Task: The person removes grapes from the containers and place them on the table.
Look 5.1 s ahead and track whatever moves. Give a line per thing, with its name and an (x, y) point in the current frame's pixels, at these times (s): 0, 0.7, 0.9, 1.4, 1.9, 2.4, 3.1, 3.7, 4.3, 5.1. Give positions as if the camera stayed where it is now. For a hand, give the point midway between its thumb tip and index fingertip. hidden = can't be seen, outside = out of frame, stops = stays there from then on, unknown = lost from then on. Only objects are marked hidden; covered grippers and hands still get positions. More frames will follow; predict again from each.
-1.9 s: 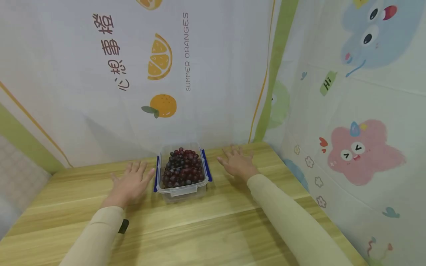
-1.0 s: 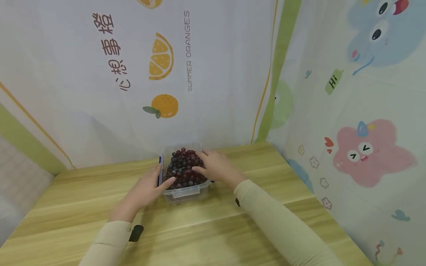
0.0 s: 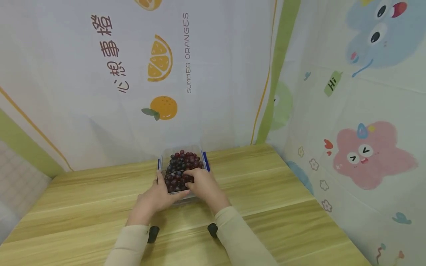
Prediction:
bunch of dark red grapes: hidden (190, 175) (189, 174) (188, 174) (190, 170) (192, 155) (206, 140) (220, 148) (224, 156) (216, 164)
right hand: (182, 179) (186, 179) (188, 177) (186, 171) (188, 159) (188, 141) (201, 127) (216, 137) (220, 146) (217, 160)

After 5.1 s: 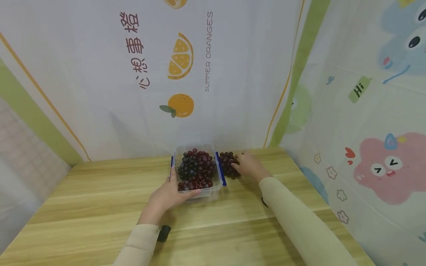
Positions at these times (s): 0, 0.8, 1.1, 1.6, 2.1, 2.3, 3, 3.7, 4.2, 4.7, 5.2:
bunch of dark red grapes: (230, 165) (229, 163) (233, 163) (236, 163) (239, 167) stops
right hand: (230, 161) (226, 166) (230, 166) (231, 165) (222, 153) (211, 154) (199, 168) (199, 173) (199, 172) stops

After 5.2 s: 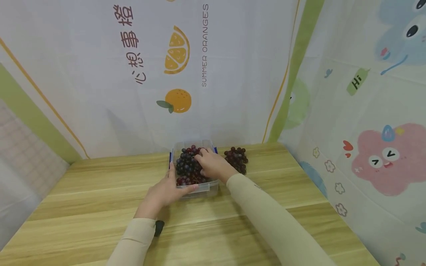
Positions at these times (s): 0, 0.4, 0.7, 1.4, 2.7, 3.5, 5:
bunch of red grapes: (200, 154) (200, 155) (199, 154) (201, 155) (205, 141) (232, 128) (271, 138)
right hand: (195, 166) (194, 166) (194, 164) (193, 154) (200, 136) (226, 123) (265, 131)

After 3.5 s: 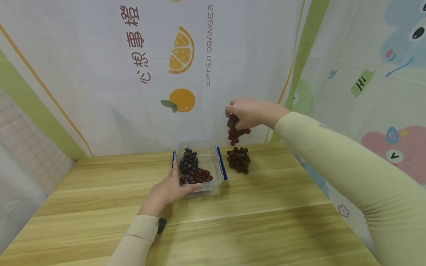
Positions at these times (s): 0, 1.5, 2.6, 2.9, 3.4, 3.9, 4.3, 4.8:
bunch of red grapes: (236, 129) (274, 138) (275, 152) (275, 151) (272, 151) (268, 151) (269, 150) (273, 153)
right hand: (230, 123) (268, 131) (271, 151) (268, 158) (264, 162) (259, 149) (261, 151) (267, 153)

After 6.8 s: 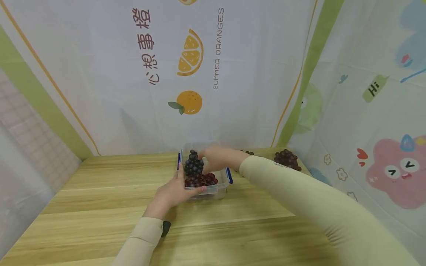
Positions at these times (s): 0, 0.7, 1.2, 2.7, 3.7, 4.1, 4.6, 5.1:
right hand: (197, 167) (188, 179) (188, 180) (194, 183) stops

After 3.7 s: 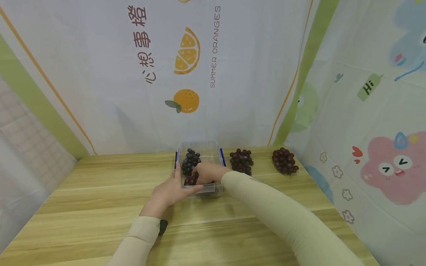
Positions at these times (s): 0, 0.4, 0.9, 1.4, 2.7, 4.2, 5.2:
bunch of bright red grapes: (197, 181) (197, 180) (197, 181) (197, 181) (202, 177) (207, 160) (229, 164)
right hand: (190, 183) (189, 179) (190, 181) (191, 182) (191, 170) (194, 151) (227, 152)

